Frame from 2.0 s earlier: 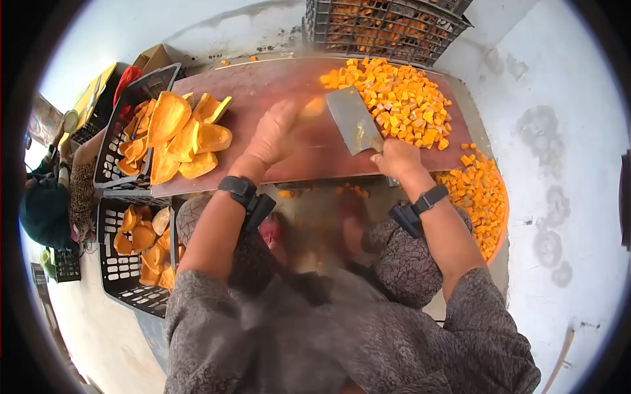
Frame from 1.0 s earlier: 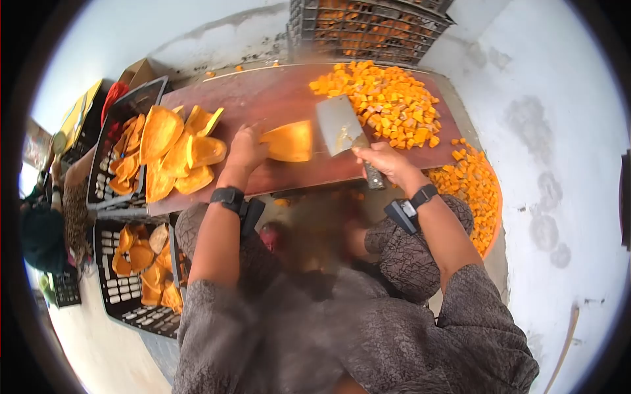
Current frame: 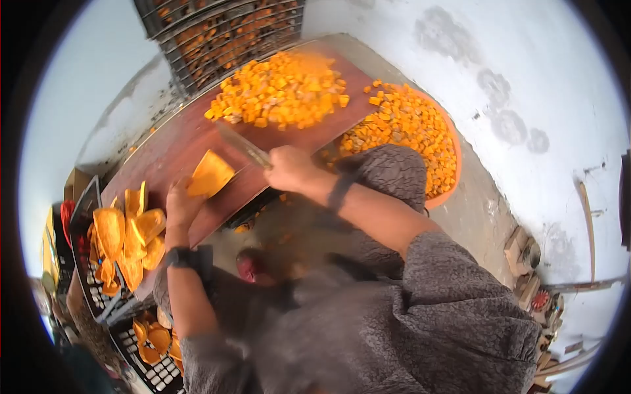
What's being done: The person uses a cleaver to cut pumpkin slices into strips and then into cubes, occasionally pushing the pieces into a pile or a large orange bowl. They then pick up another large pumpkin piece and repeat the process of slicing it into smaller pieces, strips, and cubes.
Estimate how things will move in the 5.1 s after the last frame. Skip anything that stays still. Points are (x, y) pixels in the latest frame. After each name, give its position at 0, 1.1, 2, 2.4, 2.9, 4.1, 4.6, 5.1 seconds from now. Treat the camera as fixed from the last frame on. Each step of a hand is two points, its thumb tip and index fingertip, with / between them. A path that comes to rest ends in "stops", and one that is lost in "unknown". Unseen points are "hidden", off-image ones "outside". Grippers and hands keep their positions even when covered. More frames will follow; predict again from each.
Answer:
steel cleaver: (246, 149) (314, 38) (379, 107) (361, 107) (348, 99) (365, 98) (435, 132) (452, 118)
scoop of pumpkin cubes: hidden hidden (329, 91) (329, 91) (329, 89) (361, 90) (434, 126) (426, 138)
left hand: (204, 196)/(193, 178) (197, 184)/(184, 165) (298, 126)/(273, 105) (305, 123)/(277, 100) (307, 122)/(279, 100) (302, 119)/(281, 100) (295, 113)/(280, 102) (293, 118)/(282, 107)
right hand: (268, 170)/(275, 167) (324, 66)/(326, 84) (386, 117)/(382, 126) (366, 121)/(365, 130) (345, 107)/(345, 118) (372, 107)/(366, 117) (436, 143)/(432, 151) (448, 136)/(453, 145)

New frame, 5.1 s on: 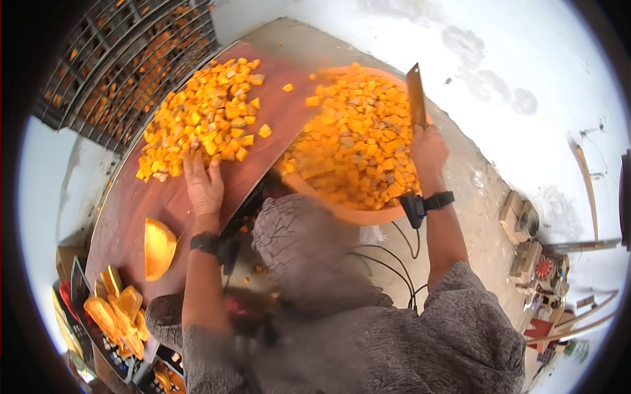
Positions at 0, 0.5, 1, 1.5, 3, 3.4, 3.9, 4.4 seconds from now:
steel cleaver: (417, 100) (323, 120) (275, 125) (240, 124) (373, 141) (403, 113) (424, 85) (334, 29)
scoop of pumpkin cubes: hidden (224, 136) (220, 133) (212, 121) (360, 122) (367, 138) (367, 138) hidden
left hand: (214, 159)/(200, 149) (210, 181)/(182, 174) (225, 168)/(187, 151) (225, 145)/(196, 131) (340, 151)/(338, 126) (320, 158)/(318, 139) (216, 174)/(213, 157) (153, 257)/(133, 240)
right hand: (415, 126)/(423, 134) (340, 135)/(339, 150) (285, 139)/(289, 149) (237, 141)/(242, 153) (380, 144)/(377, 154) (405, 138)/(408, 146) (420, 127)/(417, 138) (373, 65)/(355, 84)

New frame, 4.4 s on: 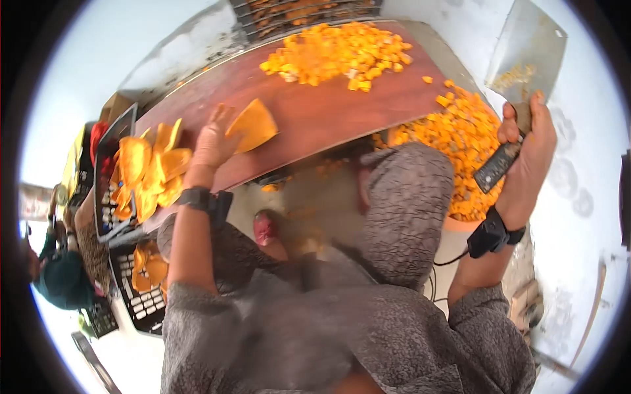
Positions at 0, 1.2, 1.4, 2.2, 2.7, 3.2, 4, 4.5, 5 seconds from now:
steel cleaver: (525, 65) (288, 114) (286, 120) (262, 115) (260, 127) (252, 117) (254, 124) (257, 107) (256, 122)
large pumpkin wedge: (251, 126) (256, 133) (252, 140) (248, 143) (248, 144) (250, 142) stops
left hand: (240, 133)/(231, 108) (253, 162)/(250, 144) (252, 168)/(246, 152) (254, 172)/(241, 152) (257, 174)/(245, 152) (258, 166)/(246, 157) (256, 173)/(247, 155) (263, 165)/(256, 153) (259, 168)/(254, 153)
right hand: (536, 93)/(519, 97) (312, 148)/(313, 149) (308, 146)/(314, 144) (284, 130)/(296, 127) (286, 142)/(295, 138) (276, 129)/(289, 128) (277, 130)/(291, 127) (282, 114)/(297, 115) (281, 128)/(294, 125)

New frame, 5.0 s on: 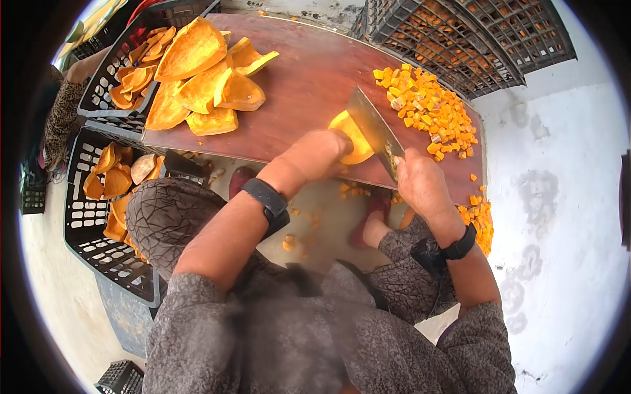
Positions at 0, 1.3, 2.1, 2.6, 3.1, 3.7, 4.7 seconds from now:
steel cleaver: (376, 134) (368, 120) (358, 108) (346, 104) (377, 119) (369, 124) (368, 127)
left hand: (339, 171)/(343, 154) (343, 166)/(347, 152) (347, 164)/(344, 156) (344, 166)/(347, 154) (346, 161)/(345, 154) stops
right hand: (398, 159)/(407, 165) (394, 146)/(398, 146) (376, 139)/(383, 140) (364, 141)/(372, 143) (398, 145)/(406, 149) (392, 151)/(401, 152) (385, 151)/(390, 151)

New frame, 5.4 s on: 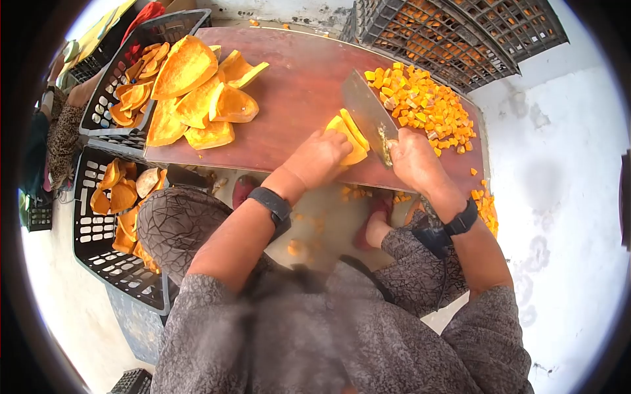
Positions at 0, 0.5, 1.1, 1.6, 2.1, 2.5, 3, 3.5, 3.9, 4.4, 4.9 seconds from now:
steel cleaver: (370, 116) (360, 130) (351, 125) (350, 124) (353, 128) (349, 107) (364, 123) (356, 133) (355, 132) (350, 124) (339, 111)
left hand: (339, 168)/(347, 151) (338, 167)/(349, 151) (339, 167)/(346, 154) (340, 165)/(345, 155) (338, 165)/(340, 157) (342, 163)/(344, 156) (340, 167)/(346, 157) (332, 164)/(339, 157) (333, 166)/(340, 157) (333, 164)/(336, 159) (332, 163)/(335, 158)
right hand: (392, 141)/(397, 144) (383, 158)/(390, 159) (374, 154)/(382, 156) (370, 156)/(377, 157) (377, 163)/(378, 162) (364, 140)/(367, 140) (383, 151)/(392, 156) (380, 164)/(389, 165) (377, 166)/(384, 167) (367, 157)/(372, 158) (355, 146)/(358, 146)

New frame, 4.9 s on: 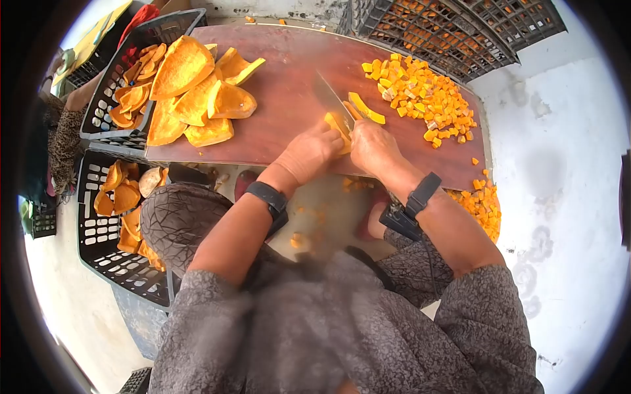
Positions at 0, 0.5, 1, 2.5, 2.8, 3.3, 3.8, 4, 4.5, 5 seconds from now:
steel cleaver: (336, 103) (339, 103) (362, 118) (348, 117) (345, 114) (347, 116) (376, 100) (369, 119) (358, 134) (347, 122)
pumpkin strip: (354, 112) hidden hidden (369, 119) stops
left hand: (331, 155)/(334, 150) (332, 158)/(335, 154) (332, 160)/(335, 151) (336, 155)/(341, 153) (336, 158)/(338, 153) (334, 157)/(337, 153) (331, 160)/(340, 151) (333, 158)/(340, 149) (336, 154)/(342, 147) (333, 156)/(348, 145)
right hand: (354, 138)/(357, 137) (351, 133)/(358, 134) (383, 145)/(390, 147) (368, 147)/(373, 150) (362, 144)/(368, 147) (364, 151)/(364, 151) (387, 133)/(390, 138) (386, 151)/(395, 153) (379, 165)/(387, 167) (367, 156)/(373, 157)

